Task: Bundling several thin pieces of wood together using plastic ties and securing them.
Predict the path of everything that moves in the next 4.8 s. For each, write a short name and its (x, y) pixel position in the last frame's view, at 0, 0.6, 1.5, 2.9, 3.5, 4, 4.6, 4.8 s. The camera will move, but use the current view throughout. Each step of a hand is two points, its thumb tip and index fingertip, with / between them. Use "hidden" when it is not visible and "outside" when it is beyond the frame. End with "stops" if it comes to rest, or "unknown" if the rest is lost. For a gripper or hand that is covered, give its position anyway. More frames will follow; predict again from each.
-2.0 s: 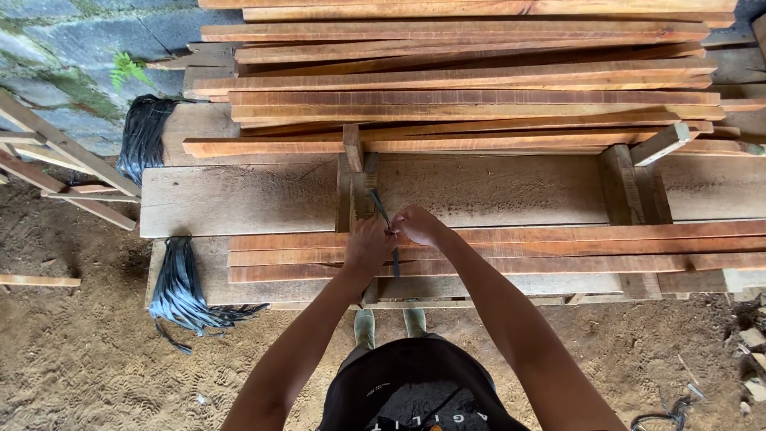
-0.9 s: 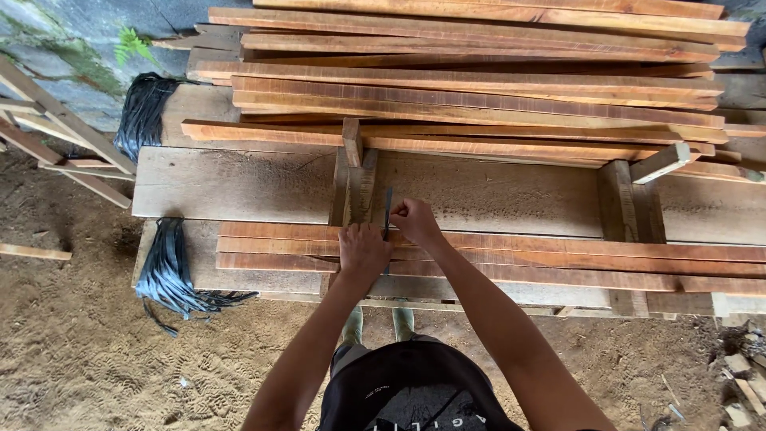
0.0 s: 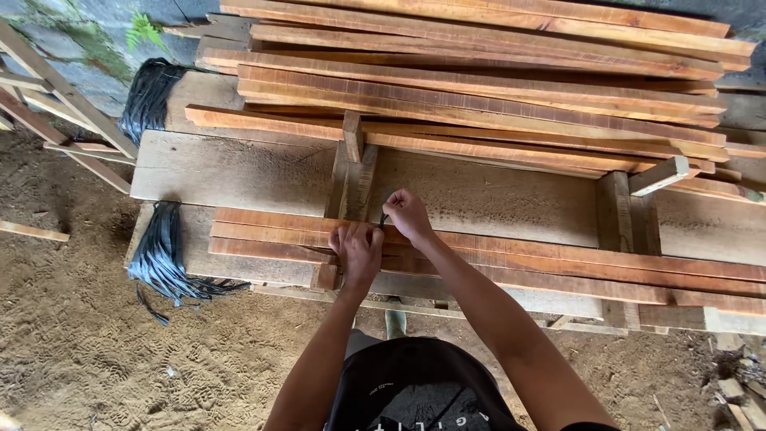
left hand: (379, 230)/(376, 233) (377, 238)/(377, 245) (366, 236)/(365, 216) (300, 223)/(293, 222) (292, 255)/(291, 224) (291, 254)/(292, 222) (205, 219)/(201, 221) (198, 226)/(198, 226)
right hand: (386, 209)/(387, 205) (370, 201)/(375, 195) (384, 197)/(393, 202) (387, 225)/(398, 236) (372, 238)/(378, 227) (311, 233)/(337, 226) (316, 238)/(332, 240) (313, 237)/(330, 241)

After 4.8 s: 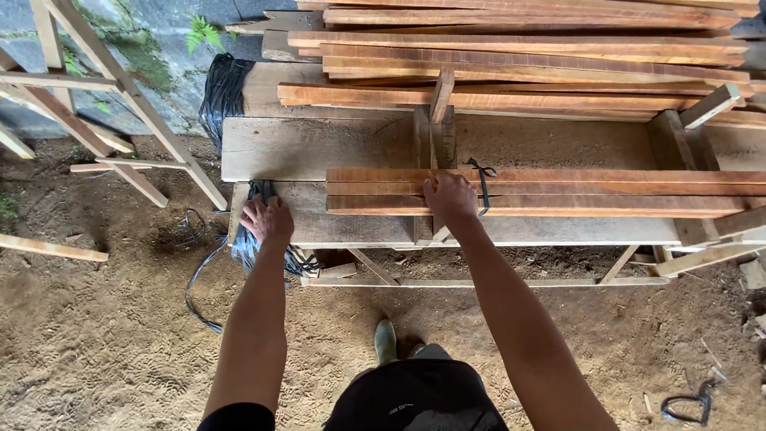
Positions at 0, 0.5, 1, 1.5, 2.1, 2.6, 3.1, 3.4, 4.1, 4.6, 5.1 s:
black plastic tie: hidden hidden (260, 200) (275, 205) (323, 187) (464, 181) (542, 193) (597, 188) (638, 184) (643, 158) (638, 116)
left hand: (281, 203)/(278, 204) (266, 206)/(272, 199) (260, 199)/(267, 193) (286, 174)/(293, 170) (340, 157)/(351, 158) (478, 215)/(482, 209) (534, 186)/(540, 183) (540, 172)/(546, 170) (575, 152)/(579, 153) (569, 129)/(572, 129) (631, 125)/(629, 119)
right hand: (425, 183)/(435, 189) (425, 182)/(436, 189) (421, 182)/(432, 189) (424, 184)/(434, 197) (423, 184)/(435, 198) (467, 169)/(461, 164) (550, 212)/(545, 201) (637, 205)/(629, 205) (679, 207)/(671, 214) (717, 187)/(709, 184) (652, 137)/(655, 112)

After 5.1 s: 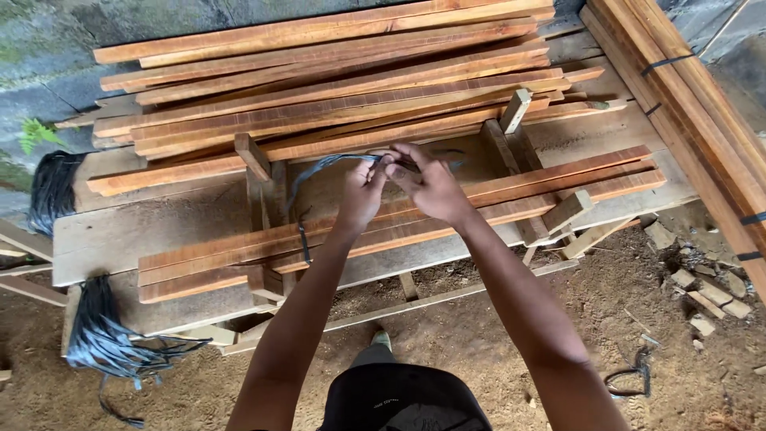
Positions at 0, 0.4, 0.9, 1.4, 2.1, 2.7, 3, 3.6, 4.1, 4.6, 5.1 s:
black plastic tie: (385, 158) (404, 159) (486, 124) (497, 135) (549, 168) (540, 189) (544, 190) (542, 187) (535, 189) (543, 188) (522, 174)
left hand: (388, 166)/(390, 158) (376, 154)/(382, 153) (424, 135)/(428, 132) (486, 132)/(491, 130) (486, 206)/(460, 173) (474, 236)/(458, 180) (472, 233)/(452, 188) (469, 254)/(482, 233) (458, 257)/(454, 236) (467, 244)/(474, 232) (474, 246)/(484, 238)
right hand: (393, 179)/(391, 155) (404, 168)/(402, 158) (517, 126)/(510, 122) (523, 138)/(517, 126) (498, 154)/(497, 156) (488, 162)/(489, 166) (487, 166)/(487, 167) (481, 176)/(478, 176) (484, 182)/(480, 187) (490, 177)/(489, 184) (487, 162)/(493, 168)

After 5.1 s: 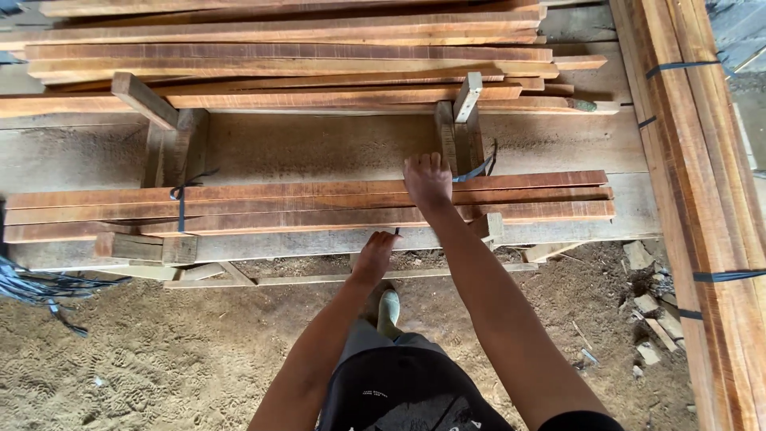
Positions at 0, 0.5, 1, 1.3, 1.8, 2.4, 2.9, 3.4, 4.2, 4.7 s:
black plastic tie: (452, 181) (422, 191) (421, 198) (420, 206) (425, 208) (431, 205) (427, 186) (422, 192) (417, 207) (415, 204)
left hand: (389, 246)/(399, 241) (397, 243)/(401, 228) (404, 252)/(407, 240) (413, 282)/(420, 269) (432, 286)/(428, 266) (441, 162)/(445, 154) (412, 119)/(423, 118) (429, 159)/(426, 171) (425, 157)/(425, 160) (425, 165)/(421, 159)
right hand: (412, 160)/(417, 168) (423, 210)/(426, 188) (433, 253)/(431, 221) (432, 252)/(430, 226) (429, 237)/(424, 236) (438, 179)/(434, 182) (434, 154)/(436, 159) (436, 129)/(434, 136) (437, 157)/(435, 160) (447, 137)/(442, 138)

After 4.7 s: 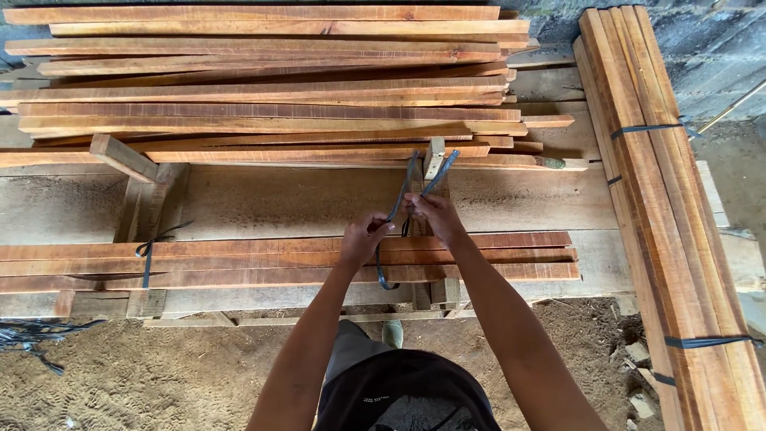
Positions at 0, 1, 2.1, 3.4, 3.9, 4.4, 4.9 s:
black plastic tie: (378, 261) (378, 260) (392, 250) (398, 244) (399, 240) (393, 242) (393, 241)
left hand: (389, 223)/(386, 216) (394, 228)/(390, 219) (395, 224)/(397, 228) (387, 217)/(389, 216) (377, 210)/(380, 209) (391, 214)/(383, 224) (383, 216)/(385, 216)
right hand: (409, 197)/(406, 196) (401, 210)/(401, 205) (400, 215)/(408, 228) (397, 222)/(399, 218) (410, 195)/(409, 203) (399, 219)/(399, 209) (405, 204)/(404, 202)

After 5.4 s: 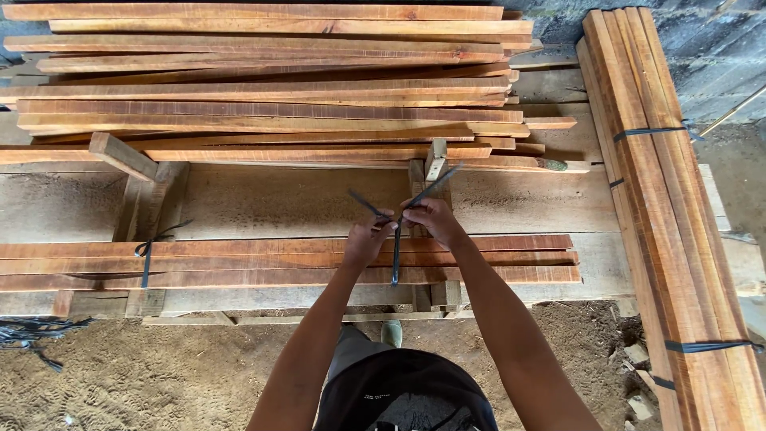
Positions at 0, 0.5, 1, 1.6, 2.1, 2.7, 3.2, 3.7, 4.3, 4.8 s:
left hand: (393, 222)/(390, 213) (395, 222)/(391, 226) (395, 225)/(388, 230) (398, 233)/(388, 235) (394, 230)/(390, 235) (398, 245)/(396, 245) (397, 246)/(399, 246) (394, 242)/(399, 243) (385, 249)/(390, 250) (384, 225)/(392, 228)
right hand: (404, 213)/(404, 207) (404, 210)/(404, 213) (397, 214)/(395, 216) (396, 220)/(396, 226) (409, 210)/(412, 218) (408, 207)/(415, 211) (409, 202)/(414, 206) (405, 214)/(402, 215) (400, 219)/(398, 211) (396, 196)/(396, 201)

